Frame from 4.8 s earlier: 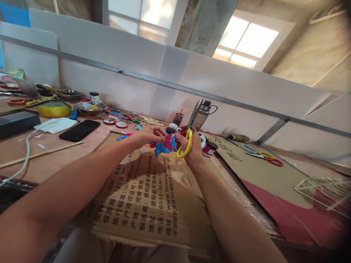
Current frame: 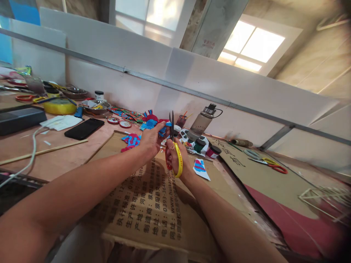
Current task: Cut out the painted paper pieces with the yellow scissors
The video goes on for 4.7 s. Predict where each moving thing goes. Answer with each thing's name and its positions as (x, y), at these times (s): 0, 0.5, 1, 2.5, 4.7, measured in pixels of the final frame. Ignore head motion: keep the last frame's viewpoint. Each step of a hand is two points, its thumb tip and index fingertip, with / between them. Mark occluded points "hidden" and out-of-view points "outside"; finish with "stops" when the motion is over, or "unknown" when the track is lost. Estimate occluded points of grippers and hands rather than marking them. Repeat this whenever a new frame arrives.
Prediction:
yellow and red handled scissors: (173, 145) (181, 141) hidden (184, 142) (189, 139)
red and blue painted paper figure: (155, 124) (158, 122) (169, 129) (169, 135) (175, 131)
left hand: (166, 122)/(163, 123) (169, 126)/(164, 126) (177, 136)/(169, 131) unknown
right hand: (165, 137)/(168, 143) (171, 132)/(176, 139) unknown

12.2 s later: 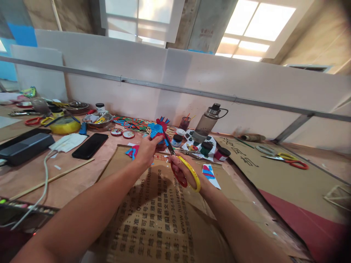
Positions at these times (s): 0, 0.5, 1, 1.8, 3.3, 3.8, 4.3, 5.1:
red and blue painted paper figure: (159, 131) (157, 131) (157, 131) (158, 130) (160, 131) (160, 131) (157, 134) (162, 141)
left hand: (168, 136)/(160, 137) (166, 134)/(157, 135) (168, 135)/(159, 136) (168, 134)/(158, 136) (170, 136)/(162, 137) (169, 136)/(161, 137) (165, 135)/(157, 134) (163, 134)/(155, 129)
right hand: (169, 154)/(173, 163) (171, 155)/(170, 163) (171, 154)/(169, 162) (177, 154)/(167, 161) unknown

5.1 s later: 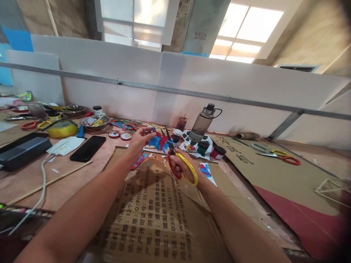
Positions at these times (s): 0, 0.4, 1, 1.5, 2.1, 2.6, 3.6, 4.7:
red and blue painted paper figure: (159, 142) (157, 145) (158, 150) (158, 149) (157, 152) (157, 152) (160, 152) (163, 153)
left hand: (160, 134)/(151, 130) (160, 136)/(156, 134) (162, 143)/(159, 138) (163, 143)/(159, 145) (161, 143)/(158, 147) (161, 144)/(157, 148) (164, 144)/(159, 147) (166, 144)/(160, 148)
right hand: (167, 156)/(169, 156) (165, 159)/(170, 161) (165, 159)/(174, 163) (166, 160)/(173, 164) (167, 160)/(169, 163) (166, 161)/(174, 165) stops

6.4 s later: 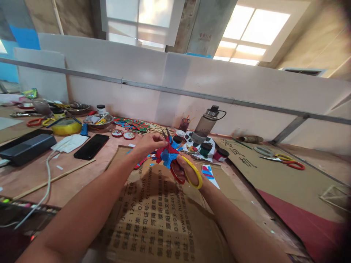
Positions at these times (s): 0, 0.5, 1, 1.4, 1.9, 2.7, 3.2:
yellow and red handled scissors: (178, 159) (178, 160) (178, 160) (183, 152) (188, 150) (190, 150) (192, 148)
red and blue painted paper figure: (167, 153) (167, 154) (167, 154) (168, 147) (173, 151) (174, 145) (175, 147)
right hand: (176, 154)/(179, 165) (173, 155)/(177, 165) (174, 154)/(177, 166) (175, 150)/(177, 154) (176, 153)/(180, 146) (177, 152)/(183, 145) (181, 152)/(184, 144)

